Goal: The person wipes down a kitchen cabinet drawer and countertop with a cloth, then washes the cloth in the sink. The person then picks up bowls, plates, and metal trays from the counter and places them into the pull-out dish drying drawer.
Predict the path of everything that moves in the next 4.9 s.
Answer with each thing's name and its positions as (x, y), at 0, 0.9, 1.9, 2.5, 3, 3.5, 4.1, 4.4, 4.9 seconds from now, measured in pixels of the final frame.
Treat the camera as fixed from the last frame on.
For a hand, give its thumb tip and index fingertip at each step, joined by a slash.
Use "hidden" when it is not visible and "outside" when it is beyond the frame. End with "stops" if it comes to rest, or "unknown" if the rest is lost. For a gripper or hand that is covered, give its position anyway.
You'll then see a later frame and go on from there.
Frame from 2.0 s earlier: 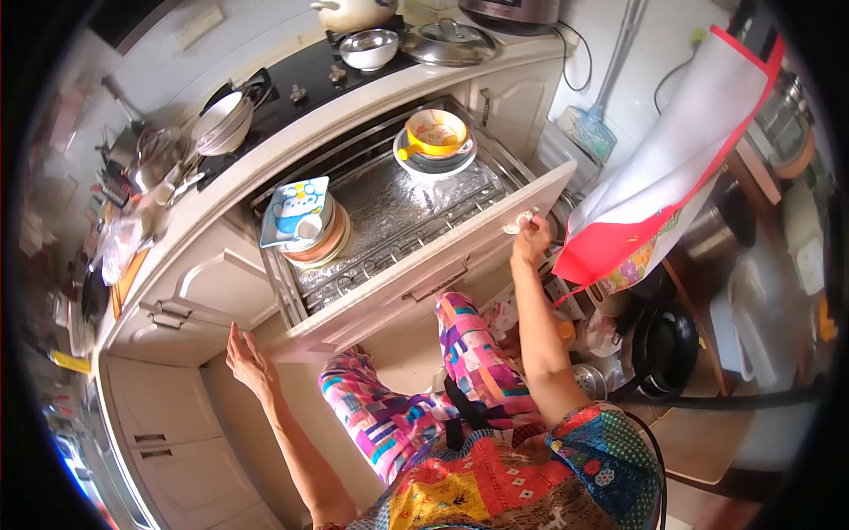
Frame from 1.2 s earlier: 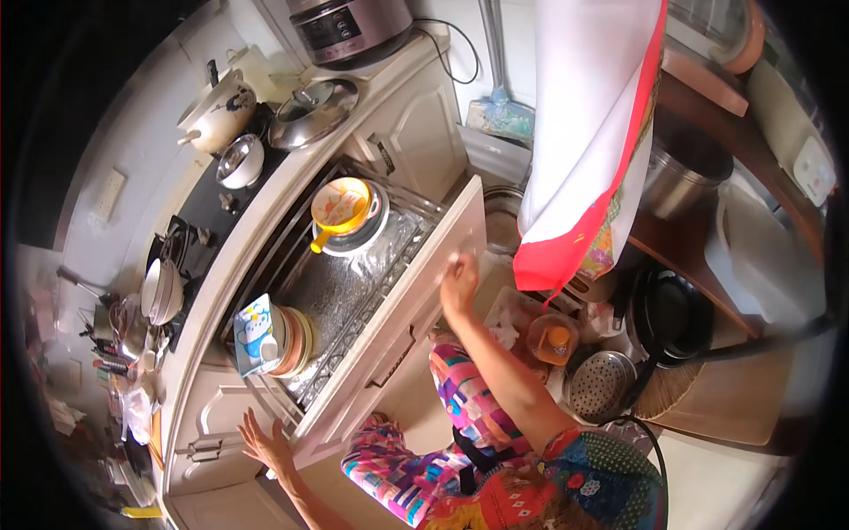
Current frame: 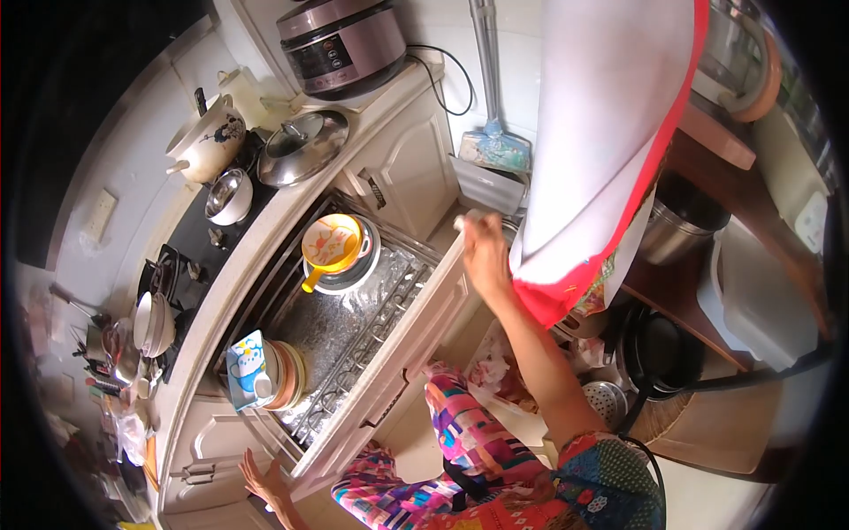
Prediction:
small white cloth: (467, 220) (377, 347) (293, 495) (246, 487) (201, 369) (199, 368) (190, 396) (177, 425) (246, 478)
left hand: (276, 466)/(247, 451) (250, 504)/(241, 500) outside/(263, 503) (266, 513)/(267, 499) (276, 504)/(271, 500) (274, 504)/(276, 502) (272, 507)/(272, 504) (278, 506)/(274, 504) outside/(272, 517)
right hand: (470, 235)/(464, 223) (384, 358)/(372, 348) (311, 496)/(303, 495) (262, 492)/(255, 492) (207, 365)/(197, 370) (203, 367)/(200, 369) (192, 394)/(191, 396) (181, 422)/(178, 424) (236, 472)/(232, 468)

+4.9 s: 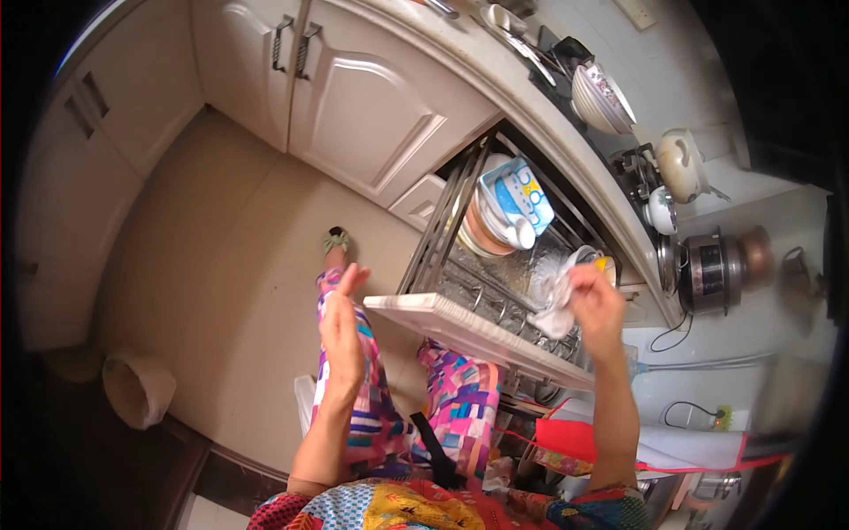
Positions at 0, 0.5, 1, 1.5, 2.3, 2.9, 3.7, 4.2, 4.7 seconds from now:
small white cloth: (554, 305) (478, 336) (506, 356) (534, 362) (562, 378) (579, 412) (190, 125) hidden hidden
left hand: (343, 295)/(357, 270) (276, 334)/(305, 314) (395, 342)/(385, 306) (462, 306)/(448, 287) (469, 305)/(448, 287) (458, 298)/(446, 286) (158, 168)/(196, 160) unknown
right hand: (569, 294)/(571, 284) (474, 348)/(469, 344) (496, 371)/(502, 365) (529, 373)/(537, 366) (559, 375)/(566, 377) (590, 415)/(594, 400) (199, 101)/(232, 105) unknown

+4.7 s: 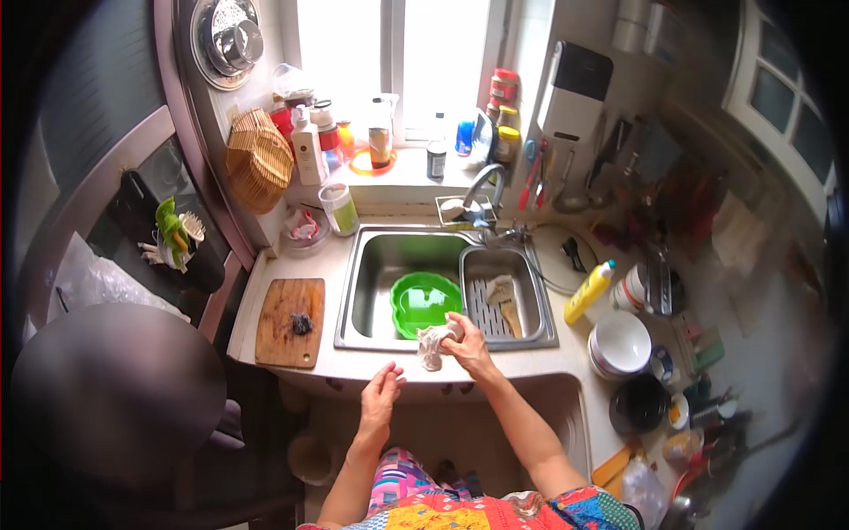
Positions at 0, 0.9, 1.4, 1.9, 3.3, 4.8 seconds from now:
small white cloth: (435, 343) (469, 319) (433, 303) (441, 322) (433, 318) (421, 268)
chrome faucet lever: (512, 236) (512, 226) (512, 232) (514, 239) (526, 247) (515, 233)
left hand: (391, 373)/(393, 365) (466, 310)/(461, 298) (434, 303)/(429, 293) (431, 317)/(438, 309) (430, 302)/(434, 299) (370, 257)/(387, 266)
right hand: (444, 339)/(450, 316) (508, 236)/(511, 230) (505, 243)/(508, 234) (504, 249)/(507, 235) (511, 239)/(511, 234) (415, 250)/(410, 258)

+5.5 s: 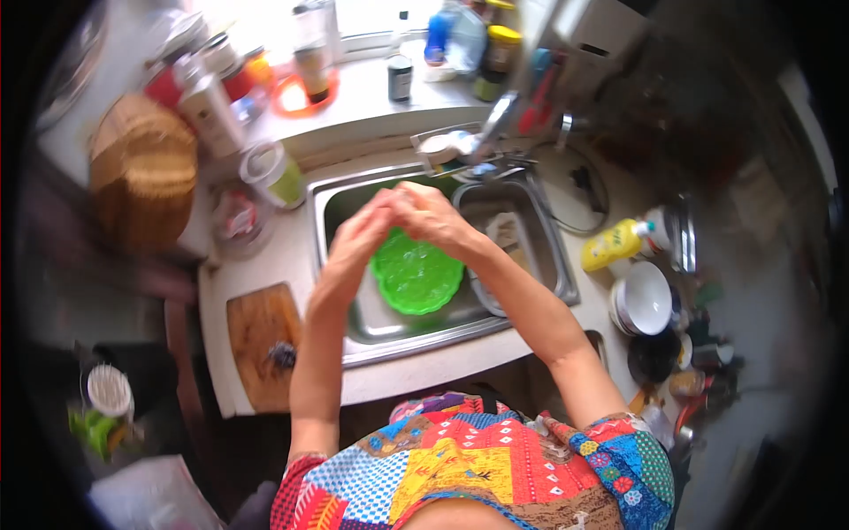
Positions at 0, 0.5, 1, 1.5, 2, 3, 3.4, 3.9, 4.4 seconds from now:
left hand: (381, 214)/(390, 195) (404, 280)/(396, 267) (511, 254)/(511, 261) (547, 330)/(540, 318) (478, 328)/(477, 306) (460, 346)/(454, 317) (422, 317)/(415, 311) (400, 286)/(401, 288) (421, 221)/(426, 219)
right hand: (389, 200)/(390, 211) (422, 290)/(421, 287) (435, 292)/(436, 294) (531, 271)/(518, 270) (496, 292)/(498, 288) (511, 323)/(522, 312) (526, 246)/(529, 231) (520, 178)/(520, 173) (430, 210)/(426, 211)

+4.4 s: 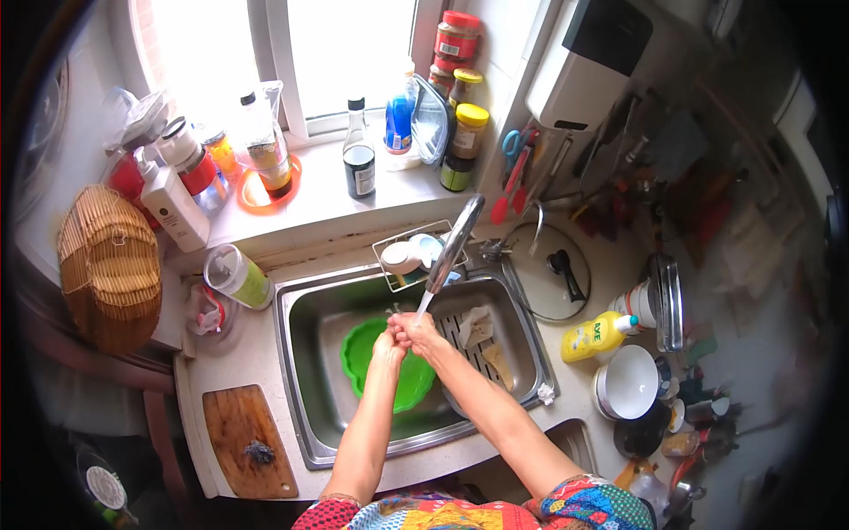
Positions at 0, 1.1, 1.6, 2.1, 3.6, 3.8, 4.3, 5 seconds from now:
large white bowl: (629, 382) (629, 382) (629, 382) (629, 382) (595, 391) (560, 367) (500, 350) (472, 367)
blue-and-white patterned bowl: hidden hidden hidden hidden (662, 421) (662, 421) (662, 421) (621, 386)
left hand: (390, 322)/(395, 321) (561, 349)/(557, 336) (477, 378)/(463, 349) (446, 378)/(430, 362) (556, 380)/(546, 356) (546, 352)/(528, 351) (469, 357)/(470, 340) (445, 402)/(451, 396)
right hand: (394, 320)/(391, 321) (563, 329)/(552, 341) (515, 370)/(518, 367) (536, 425)/(521, 437) (632, 417)/(627, 420) (620, 397)/(626, 396) (599, 403)/(600, 406) (622, 408)/(621, 408)

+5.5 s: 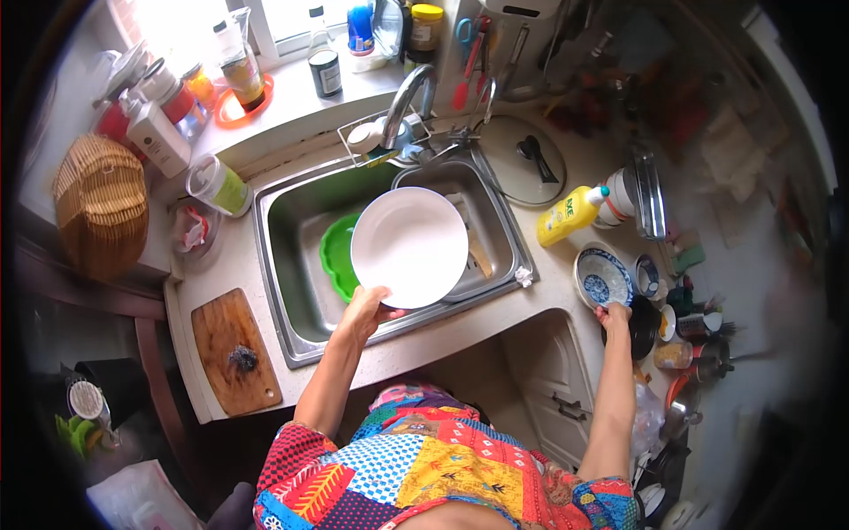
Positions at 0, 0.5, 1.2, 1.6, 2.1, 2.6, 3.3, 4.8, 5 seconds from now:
large white bowl: (409, 248) (379, 259) (363, 267) (336, 265) (306, 254) (360, 231) hidden (530, 480) hidden
blue-and-white patterned bowl: (602, 278) (604, 281) (536, 248) (506, 225) (511, 227) (630, 299) (602, 283) outside outside
left hand: (389, 291)/(396, 285) (373, 306)/(383, 303) (357, 311)/(366, 309) (312, 296)/(310, 295) (277, 292)/(261, 281) (431, 231)/(446, 225) (483, 253)/(505, 264) (552, 481)/(551, 462) (562, 499)/(559, 489)
right hand: (607, 306)/(605, 301) (619, 313)/(618, 311) (575, 262)/(577, 255) (555, 247)/(562, 215) (548, 260)/(557, 229) (552, 256)/(573, 237) (532, 263)/(562, 239) (582, 510)/(579, 507) outside

